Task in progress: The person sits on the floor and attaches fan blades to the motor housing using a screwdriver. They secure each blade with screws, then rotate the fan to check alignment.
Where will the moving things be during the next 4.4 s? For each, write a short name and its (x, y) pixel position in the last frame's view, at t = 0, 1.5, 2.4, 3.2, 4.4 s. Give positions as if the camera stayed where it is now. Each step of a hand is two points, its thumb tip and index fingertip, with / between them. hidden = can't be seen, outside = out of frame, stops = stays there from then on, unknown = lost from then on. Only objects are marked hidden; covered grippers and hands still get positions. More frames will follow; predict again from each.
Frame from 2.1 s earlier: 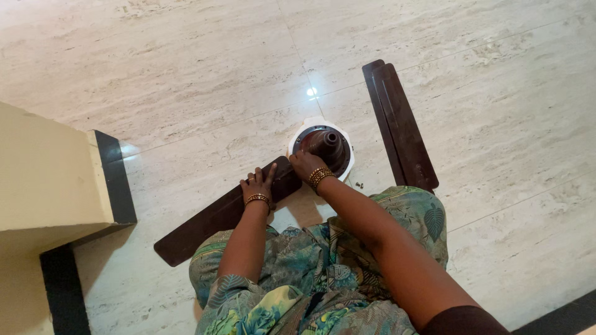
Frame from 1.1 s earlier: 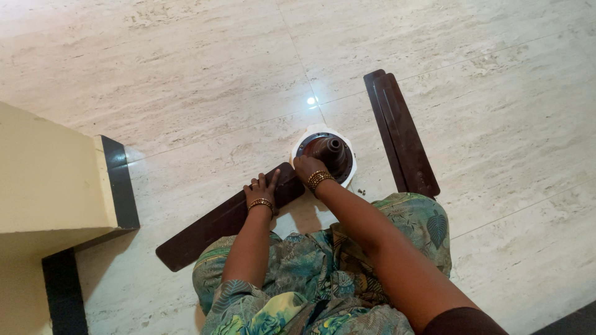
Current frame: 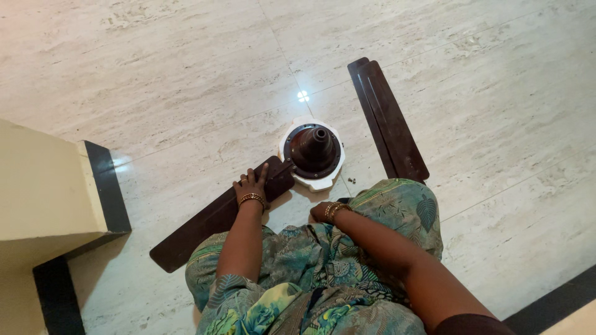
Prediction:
yellow-handled screwdriver: hidden (313, 182) (333, 174) (325, 174) (326, 170)
left hand: (272, 209)/(266, 162) (270, 208)/(263, 160) (276, 204)/(265, 160) (279, 201)/(270, 157) (288, 197)/(284, 158)
right hand: (315, 220)/(315, 217) (310, 186)/(310, 178) (336, 171)/(342, 155) (326, 173)/(329, 159) (331, 168)/(335, 154)

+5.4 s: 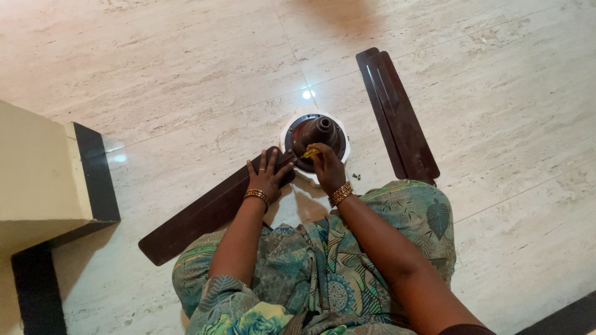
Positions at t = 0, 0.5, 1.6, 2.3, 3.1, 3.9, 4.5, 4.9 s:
yellow-handled screwdriver: (307, 154) (300, 157) (295, 140) (297, 147) (288, 143) (290, 146) stops
left hand: (284, 190)/(293, 164) (280, 193)/(293, 165) (293, 140)/(291, 132) (277, 133)/(276, 126) (289, 150)/(289, 142) (290, 155)/(288, 146) stops
right hand: (313, 156)/(314, 145) (303, 159)/(300, 147) (296, 143)/(295, 135) (294, 148)/(306, 143) (289, 144)/(288, 134) (291, 152)/(290, 139) (287, 153)/(298, 144) (286, 154)/(300, 146)

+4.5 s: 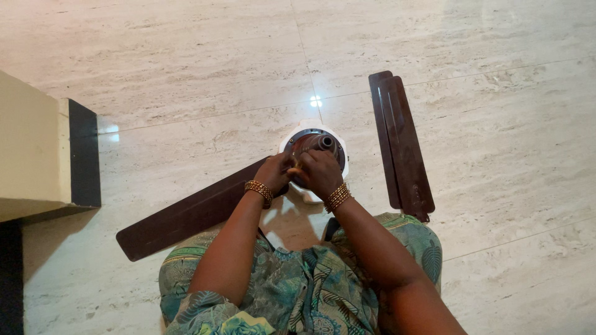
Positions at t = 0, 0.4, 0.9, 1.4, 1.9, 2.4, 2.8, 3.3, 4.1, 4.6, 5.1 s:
left hand: (296, 174)/(295, 163) (296, 174)/(292, 165) (295, 174)/(292, 163) (291, 174)/(294, 163) (292, 173)/(291, 163) (289, 175)/(292, 162) (293, 172)/(291, 160) (290, 172)/(292, 163) (283, 178)/(276, 157) stops
right hand: (290, 171)/(303, 163) (289, 172)/(305, 166) (291, 174)/(300, 160) (292, 174)/(293, 158) (293, 171)/(293, 159) (294, 174)/(292, 161) (294, 171)/(293, 158) (291, 176)/(289, 159) (301, 164)/(295, 148) stops

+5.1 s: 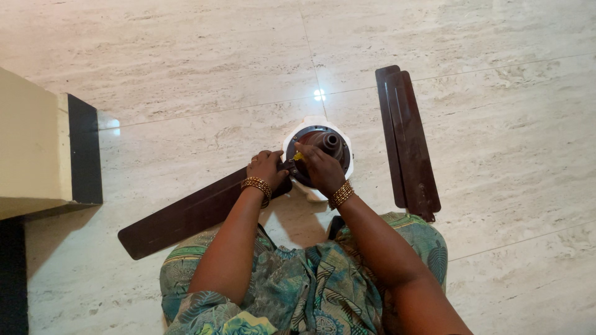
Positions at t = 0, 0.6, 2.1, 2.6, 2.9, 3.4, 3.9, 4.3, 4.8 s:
left hand: (287, 174)/(281, 153) (286, 172)/(282, 151) (293, 164)/(295, 151) (293, 160)/(294, 151) (292, 164)/(294, 153) stops
right hand: (304, 158)/(298, 142) (301, 159)/(297, 143) (293, 167)/(300, 151) stops

